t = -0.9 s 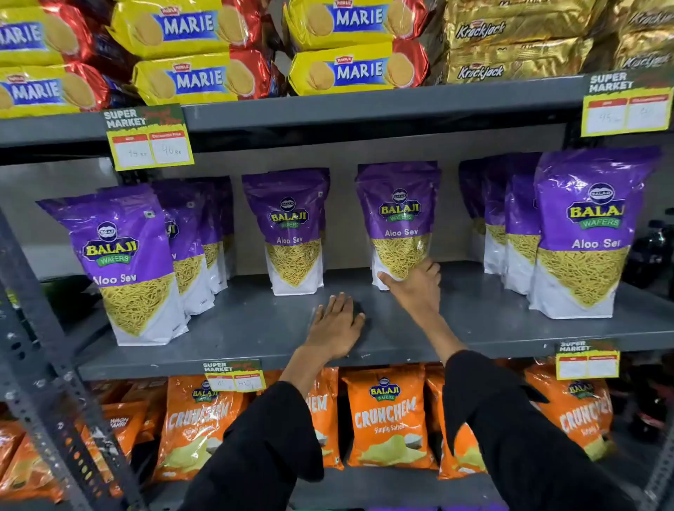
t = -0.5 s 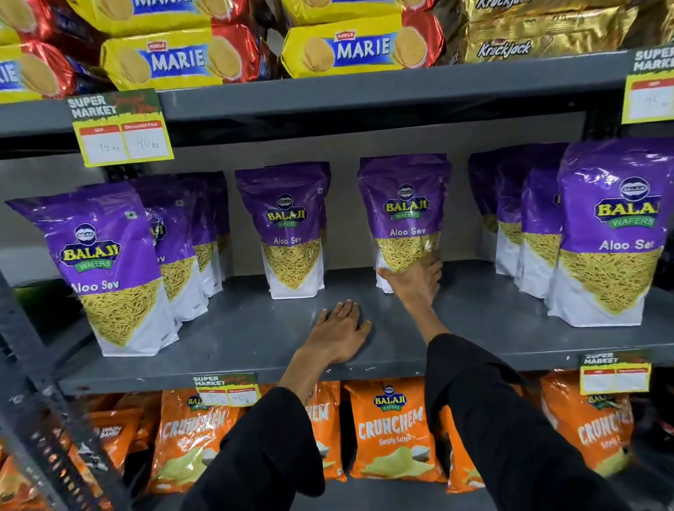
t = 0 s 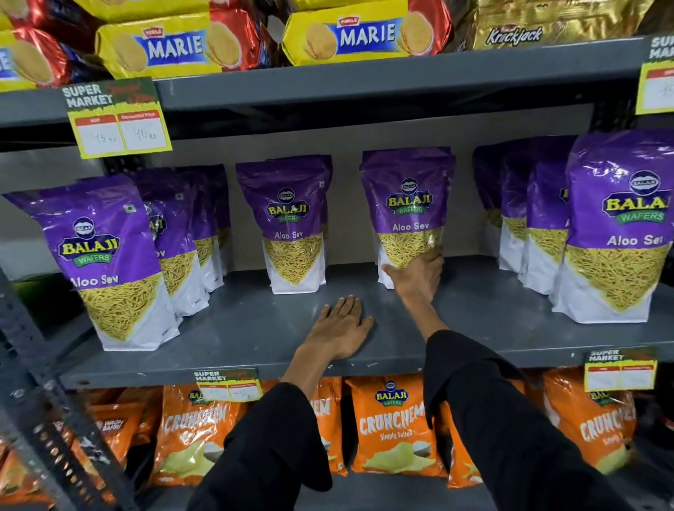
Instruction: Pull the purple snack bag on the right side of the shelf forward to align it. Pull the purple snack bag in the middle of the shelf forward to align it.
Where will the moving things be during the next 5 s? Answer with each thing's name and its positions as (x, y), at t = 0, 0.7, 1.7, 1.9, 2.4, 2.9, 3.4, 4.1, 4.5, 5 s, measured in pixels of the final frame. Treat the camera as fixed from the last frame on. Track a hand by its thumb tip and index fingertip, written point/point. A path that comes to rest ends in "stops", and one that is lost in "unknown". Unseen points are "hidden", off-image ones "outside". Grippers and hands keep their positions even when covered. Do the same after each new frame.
purple Aloo Sev snack bag: (409, 220) (416, 226) (433, 236) (434, 236) (429, 236) stops
purple Aloo Sev snack bag: (289, 225) (289, 225) (289, 225) (289, 225) (289, 225) (289, 225) (289, 225) (292, 225) (287, 230) (281, 243)
left hand: (367, 316)/(356, 295) (369, 316)/(357, 297) (369, 316)/(356, 297) (369, 316)/(356, 297) (369, 317)/(356, 297) (332, 316)/(325, 301) (231, 315)/(229, 299) (234, 323)/(236, 306) stops
right hand: (381, 268)/(443, 252) (385, 280)/(453, 261) (400, 298)/(478, 281) (401, 301)/(477, 281) (394, 301)/(472, 282) (378, 327)/(402, 306) (262, 265)/(310, 252) (261, 271)/(317, 256) (254, 280)/(312, 262) (243, 300)/(306, 275)

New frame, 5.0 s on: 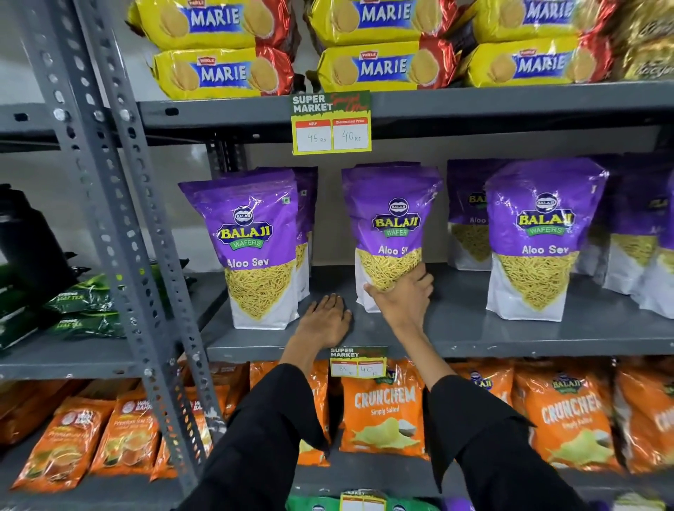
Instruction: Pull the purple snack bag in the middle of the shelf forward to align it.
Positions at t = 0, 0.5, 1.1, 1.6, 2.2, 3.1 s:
right hand: (362, 287)/(416, 268) (356, 298)/(415, 276) (366, 308)/(435, 286) (367, 303)/(430, 282) (367, 297)/(430, 277) (364, 299)/(428, 278)

